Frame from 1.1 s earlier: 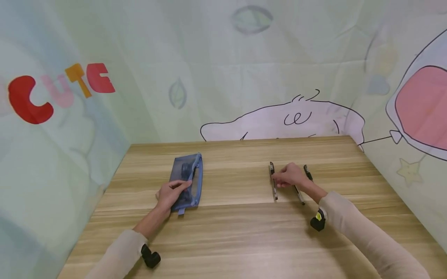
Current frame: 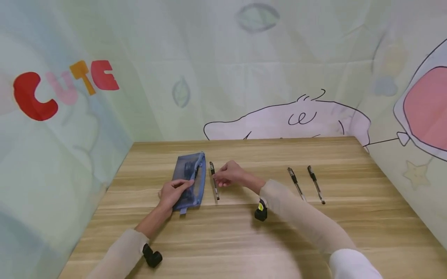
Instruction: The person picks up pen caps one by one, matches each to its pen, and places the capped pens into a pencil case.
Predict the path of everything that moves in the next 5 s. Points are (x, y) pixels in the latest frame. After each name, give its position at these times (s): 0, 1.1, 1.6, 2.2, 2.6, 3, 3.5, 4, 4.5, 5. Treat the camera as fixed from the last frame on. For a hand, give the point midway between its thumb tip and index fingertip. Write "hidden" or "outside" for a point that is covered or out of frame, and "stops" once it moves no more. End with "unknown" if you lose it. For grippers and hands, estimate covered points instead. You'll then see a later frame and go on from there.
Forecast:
clear pen with black cap: (214, 181) (196, 180) stops
clear pen with black cap: (297, 184) (297, 184) (297, 184) (297, 184) (297, 184) (297, 184) (299, 187) (297, 192) (294, 193) (270, 182)
right hand: (206, 179) (188, 176) (190, 179) (221, 182) (258, 175) (285, 175) (288, 181) (282, 183) (278, 184) (257, 176)

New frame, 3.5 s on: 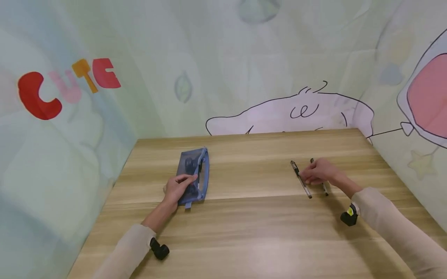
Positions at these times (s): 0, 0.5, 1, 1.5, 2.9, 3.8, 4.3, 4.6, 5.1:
clear pen with black cap: (301, 179) (297, 181) (293, 182) (272, 174) (206, 176) (200, 177) stops
right hand: (290, 174) (285, 177) (281, 178) (260, 170) (196, 171) (197, 172) (217, 170) (231, 169) (262, 160)

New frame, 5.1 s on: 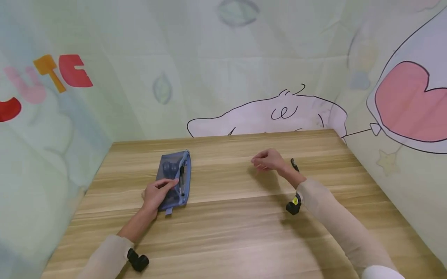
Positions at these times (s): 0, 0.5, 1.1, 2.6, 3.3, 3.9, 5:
clear pen with black cap: (296, 168) (296, 168) (299, 176) (265, 171) (214, 174) (188, 177) (182, 180)
right hand: (244, 161) (287, 156) (287, 168) (253, 163) (205, 166) (180, 169) (175, 174)

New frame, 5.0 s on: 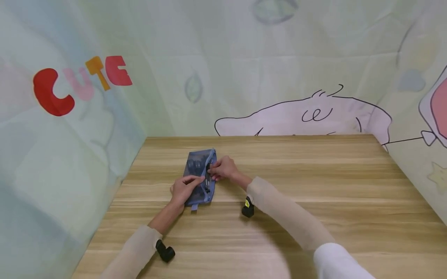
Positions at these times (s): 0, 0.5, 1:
right hand: (201, 171) (200, 173) (211, 170)

